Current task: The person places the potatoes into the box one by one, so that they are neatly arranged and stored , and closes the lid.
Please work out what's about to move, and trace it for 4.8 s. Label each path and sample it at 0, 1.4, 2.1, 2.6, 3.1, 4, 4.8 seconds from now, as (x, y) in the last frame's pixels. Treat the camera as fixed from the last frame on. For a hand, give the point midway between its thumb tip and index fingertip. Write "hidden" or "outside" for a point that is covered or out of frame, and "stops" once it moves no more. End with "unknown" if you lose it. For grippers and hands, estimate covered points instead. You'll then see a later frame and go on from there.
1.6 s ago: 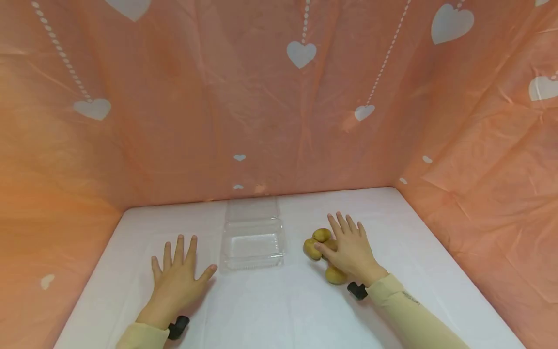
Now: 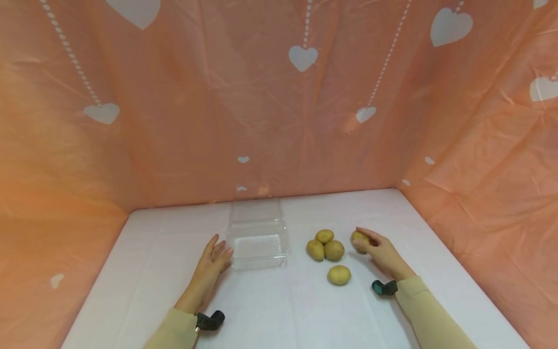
yellow potato: (359, 241) (360, 241) (351, 229) (318, 219) (287, 226) (249, 239) (246, 248)
left hand: (221, 243) (225, 250) stops
right hand: (353, 235) (355, 239) (345, 227) (312, 218) (282, 225) (245, 240) (242, 248)

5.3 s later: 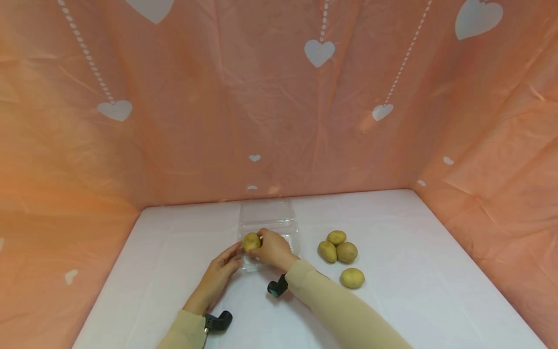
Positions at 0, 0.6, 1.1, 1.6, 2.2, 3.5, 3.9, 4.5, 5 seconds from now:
brownish potato: (347, 252) (347, 252) (347, 252) (347, 252) (347, 252) (347, 252) (351, 246) (337, 230) (302, 229)
right hand: (249, 246) (255, 240) (306, 227) (340, 236) (348, 244) (344, 252) (350, 245) (333, 230) (298, 230)

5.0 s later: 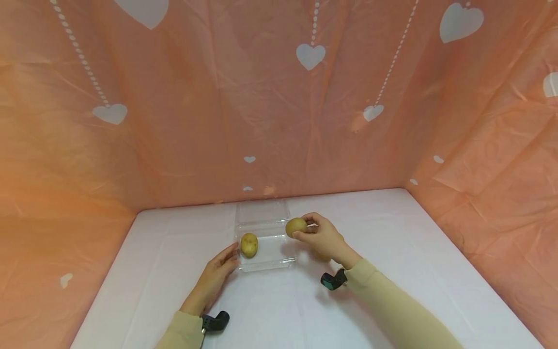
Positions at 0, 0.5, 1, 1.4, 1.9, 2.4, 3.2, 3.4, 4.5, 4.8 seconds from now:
brownish potato: (296, 228) (273, 236) (267, 243) (266, 247) (266, 242) stops
right hand: (293, 230) (270, 236) (263, 242) (262, 247) (264, 240) (262, 239) (288, 230) (302, 234) (318, 252) (317, 251)

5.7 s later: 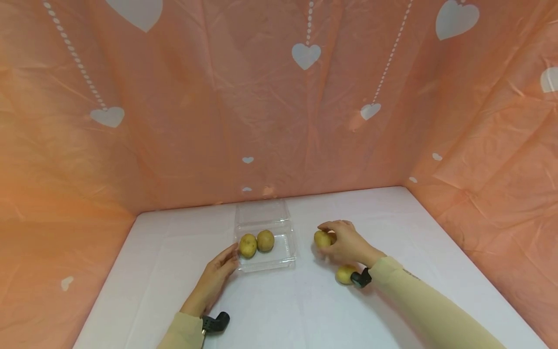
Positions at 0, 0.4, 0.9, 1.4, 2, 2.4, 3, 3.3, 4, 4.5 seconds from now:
yellow potato: (323, 239) (314, 233) (297, 228) (281, 233) (280, 237) stops
right hand: (315, 240) (306, 233) (289, 228) (274, 232) (272, 236) (274, 239) (289, 232) (305, 243) (337, 264) (339, 272)

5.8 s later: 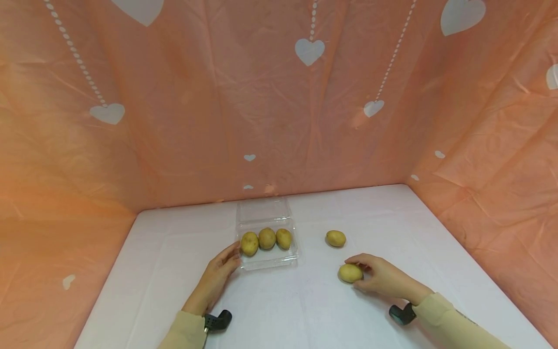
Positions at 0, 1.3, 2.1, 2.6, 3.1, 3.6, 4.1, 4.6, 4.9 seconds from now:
yellow potato: (350, 272) (311, 242) (272, 245) (266, 247) (265, 248) (264, 249) (263, 250) (258, 252) (254, 254)
right hand: (346, 275) (307, 243) (267, 246) (259, 247) (258, 248) (258, 250) (257, 251) (252, 253) (249, 254)

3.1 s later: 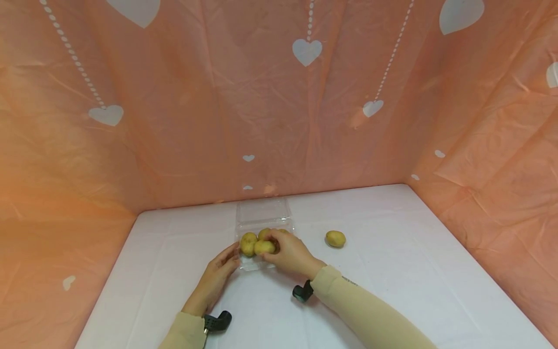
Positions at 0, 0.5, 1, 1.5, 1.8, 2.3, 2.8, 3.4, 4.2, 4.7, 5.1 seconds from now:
yellow potato: (264, 248) (263, 249) (263, 251) (257, 253) (254, 255) (253, 259) stops
right hand: (257, 249) (257, 251) (257, 251) (251, 254) (248, 254) (249, 256) (260, 240) (322, 216) (328, 230) (330, 237) (330, 239)

